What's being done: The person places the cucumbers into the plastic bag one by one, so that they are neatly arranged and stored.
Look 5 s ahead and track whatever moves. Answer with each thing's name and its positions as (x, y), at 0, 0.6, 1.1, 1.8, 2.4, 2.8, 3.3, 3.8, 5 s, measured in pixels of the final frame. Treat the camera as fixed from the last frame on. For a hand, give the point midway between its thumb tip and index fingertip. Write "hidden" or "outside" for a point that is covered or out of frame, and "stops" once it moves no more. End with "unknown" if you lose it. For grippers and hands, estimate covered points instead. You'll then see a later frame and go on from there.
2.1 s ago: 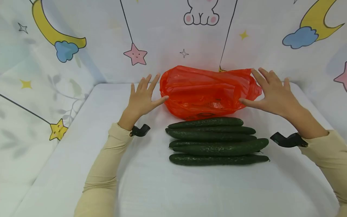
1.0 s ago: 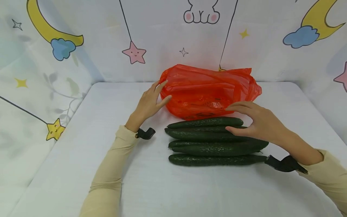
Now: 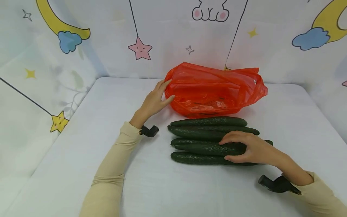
thick dark green cucumber: (223, 149) (224, 149) (224, 149) (226, 150) (223, 140) (220, 132) (216, 120) (208, 110) (206, 98)
right hand: (225, 153) (226, 153) (228, 152) (229, 153) (229, 142) (225, 133) (220, 122) (212, 112) (209, 99)

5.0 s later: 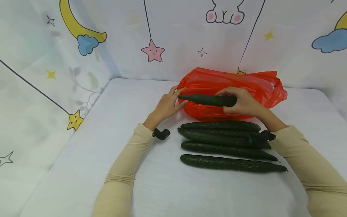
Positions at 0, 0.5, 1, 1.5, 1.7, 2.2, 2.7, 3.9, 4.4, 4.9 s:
thick dark green cucumber: (219, 101) (222, 99) (223, 100) (223, 104) (222, 105) stops
right hand: (222, 102) (224, 100) (224, 102) (222, 104) (222, 106) (222, 106) (223, 106) (222, 108) (220, 119) (218, 131)

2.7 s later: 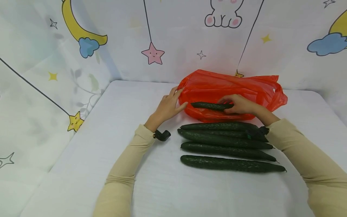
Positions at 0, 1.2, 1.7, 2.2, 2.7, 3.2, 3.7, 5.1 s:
right hand: (223, 107) (221, 109) (220, 120) (218, 131) (216, 137) (217, 142) (217, 141) (220, 139)

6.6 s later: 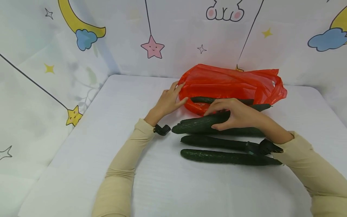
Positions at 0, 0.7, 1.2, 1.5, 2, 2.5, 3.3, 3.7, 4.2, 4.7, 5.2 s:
long dark green cucumber: (221, 118) (217, 109) (216, 104) (217, 102) (220, 98) (221, 97) (219, 97) (219, 97) (216, 104) (215, 104) (219, 110)
right hand: (210, 122) (208, 113) (208, 107) (210, 104) (213, 99) (217, 97) (214, 97) (212, 97) (211, 103) (211, 105) (215, 106)

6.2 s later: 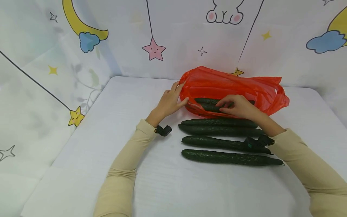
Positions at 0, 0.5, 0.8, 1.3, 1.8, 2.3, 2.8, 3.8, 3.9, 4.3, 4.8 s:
curved dark green cucumber: (223, 130) (223, 130) (223, 130) (223, 130) (221, 131) (222, 130) (222, 130) (221, 126) (221, 126) (221, 124) (222, 121)
right hand: (221, 109) (218, 114) (216, 120) (215, 129) (216, 133) (217, 132) (216, 132) (215, 129) (215, 129) (215, 127) (216, 124)

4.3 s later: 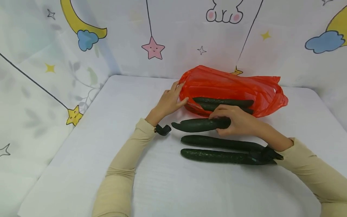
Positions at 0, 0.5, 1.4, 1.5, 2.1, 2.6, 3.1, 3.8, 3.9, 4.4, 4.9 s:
curved dark green cucumber: (220, 124) (221, 120) (218, 110) (218, 109) (217, 102) (219, 97) (220, 92) (219, 90) (218, 90) (215, 92) (214, 92)
right hand: (214, 126) (215, 123) (213, 113) (213, 113) (215, 104) (218, 98) (220, 93) (217, 91) (216, 91) (212, 92) (211, 92)

